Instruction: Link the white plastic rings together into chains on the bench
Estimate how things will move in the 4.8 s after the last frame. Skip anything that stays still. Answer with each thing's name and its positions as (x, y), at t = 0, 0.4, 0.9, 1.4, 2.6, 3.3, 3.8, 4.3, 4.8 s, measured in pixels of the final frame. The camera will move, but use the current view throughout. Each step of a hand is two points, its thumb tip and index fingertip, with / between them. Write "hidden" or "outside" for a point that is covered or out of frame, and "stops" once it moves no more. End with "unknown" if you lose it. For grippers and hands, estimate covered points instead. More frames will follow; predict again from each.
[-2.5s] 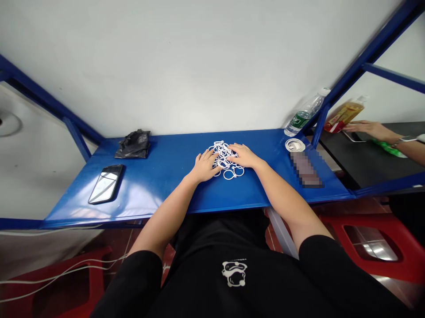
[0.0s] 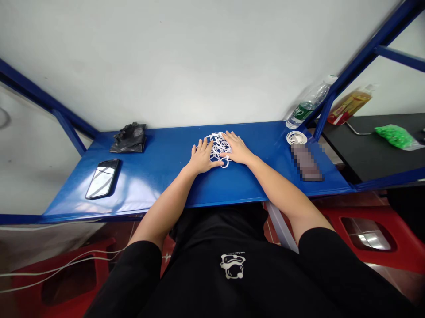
pile of white plastic rings: (218, 148) (219, 146) (217, 135) (217, 133) stops
left hand: (223, 162)/(213, 140) (224, 162)/(211, 141) (224, 151)/(211, 132) (218, 143)/(209, 127) (222, 151)/(221, 144) (212, 141)/(210, 139) stops
right hand: (220, 154)/(220, 132) (223, 157)/(223, 132) (218, 146)/(218, 129) (216, 136)/(219, 116) (217, 142)/(220, 142) (217, 140)/(216, 143) (215, 143)/(218, 147) stops

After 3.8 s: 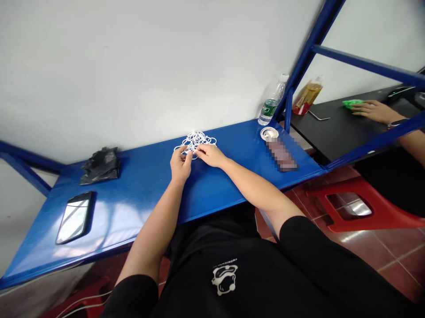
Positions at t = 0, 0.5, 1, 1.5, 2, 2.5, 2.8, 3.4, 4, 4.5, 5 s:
left hand: (190, 152)/(187, 147) (190, 152)/(189, 151) (191, 151)/(189, 149) (191, 152)/(190, 148) (191, 151)/(190, 148) (193, 152)/(190, 148) (192, 151)/(189, 148) (194, 151)/(188, 144) (188, 155)/(189, 155) (196, 155)/(196, 152) (197, 152)/(197, 151)

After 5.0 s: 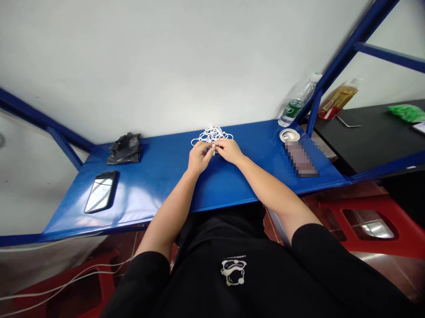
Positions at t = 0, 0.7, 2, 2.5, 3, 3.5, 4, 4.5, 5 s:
white plastic ring: (213, 149) (212, 163) (210, 175) stops
left hand: (213, 147)/(213, 146) (217, 163)/(218, 164) (213, 151)/(212, 142) (211, 147)/(209, 142) (210, 146)/(211, 142) (209, 146)/(211, 144) (209, 146)/(210, 147) (212, 146)/(210, 143) (213, 147)/(213, 144)
right hand: (215, 147)/(209, 147) (218, 144)/(217, 140) (216, 142)/(211, 140) (212, 142)/(211, 142) stops

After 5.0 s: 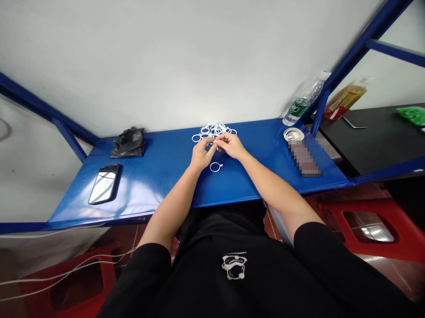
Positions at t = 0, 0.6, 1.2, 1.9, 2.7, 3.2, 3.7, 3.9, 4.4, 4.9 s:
white plastic ring: (216, 144) (216, 157) (218, 168) (215, 172) stops
white plastic ring: hidden (236, 144) (234, 147) (221, 147) (220, 149) (219, 158) (216, 168) stops
white plastic ring: hidden hidden hidden hidden hidden hidden (227, 141) (229, 139) (232, 143) (217, 144)
left hand: (216, 144)/(216, 141) (221, 155)/(223, 156) (230, 163)/(228, 160) (218, 144)/(218, 144) (218, 144)/(218, 145) (223, 158)/(225, 159) (228, 160)/(226, 162) (227, 157)/(226, 158) (222, 150)/(223, 150) (215, 142)/(214, 140)
right hand: (213, 142)/(216, 142) (232, 134)/(231, 135) (234, 146)/(234, 145) (222, 144)/(217, 144) (218, 144)/(220, 146) (232, 139)/(230, 137) (229, 143)/(225, 138) (227, 139)/(225, 132) (226, 133)/(227, 133) (217, 148)/(212, 142)

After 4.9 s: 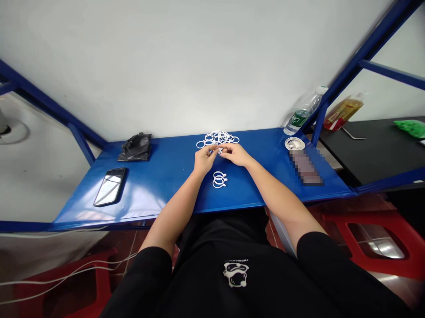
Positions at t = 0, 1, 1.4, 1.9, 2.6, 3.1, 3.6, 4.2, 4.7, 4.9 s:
white plastic ring: (220, 151) (221, 153) (221, 154) (220, 154) (228, 164) (229, 169) stops
white plastic ring: hidden hidden hidden hidden hidden hidden (224, 147) (221, 153) (224, 155) (231, 148)
left hand: (218, 149)/(217, 147) (219, 152)/(221, 152) (219, 153)/(221, 154) (220, 151)/(223, 151) (232, 165)/(229, 164) (225, 156)/(225, 157) (222, 151)/(222, 152) (221, 151)/(220, 153) (222, 150)/(219, 154) (215, 149)/(213, 151)
right hand: (220, 155)/(216, 149) (221, 152)/(221, 152) (221, 153)/(223, 154) (221, 152)/(222, 150) (234, 150)/(228, 147) (227, 153)/(224, 153) (225, 146)/(226, 142) (221, 149)/(220, 149) (221, 150)/(221, 151) (230, 144)/(228, 145)

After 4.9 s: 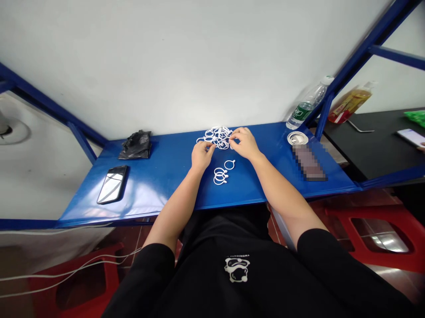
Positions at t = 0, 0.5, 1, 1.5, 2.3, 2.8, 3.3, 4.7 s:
white plastic ring: (232, 144) (236, 166) stops
white plastic ring: hidden hidden (226, 144) (223, 149) (224, 151) (225, 152) (234, 158) (230, 161)
left hand: (215, 145)/(213, 147) (211, 149)/(208, 151) (221, 147)/(219, 146) (220, 143)/(220, 142) (222, 145)/(220, 146) (222, 146)/(219, 150) (218, 153)/(219, 146) (222, 146)/(220, 145)
right hand: (230, 140)/(229, 142) (222, 156)/(227, 159) (223, 139)/(222, 145) (220, 146)/(220, 148) (221, 146)/(222, 146) (221, 146)/(222, 147) (231, 155)/(230, 157) (221, 147)/(220, 147)

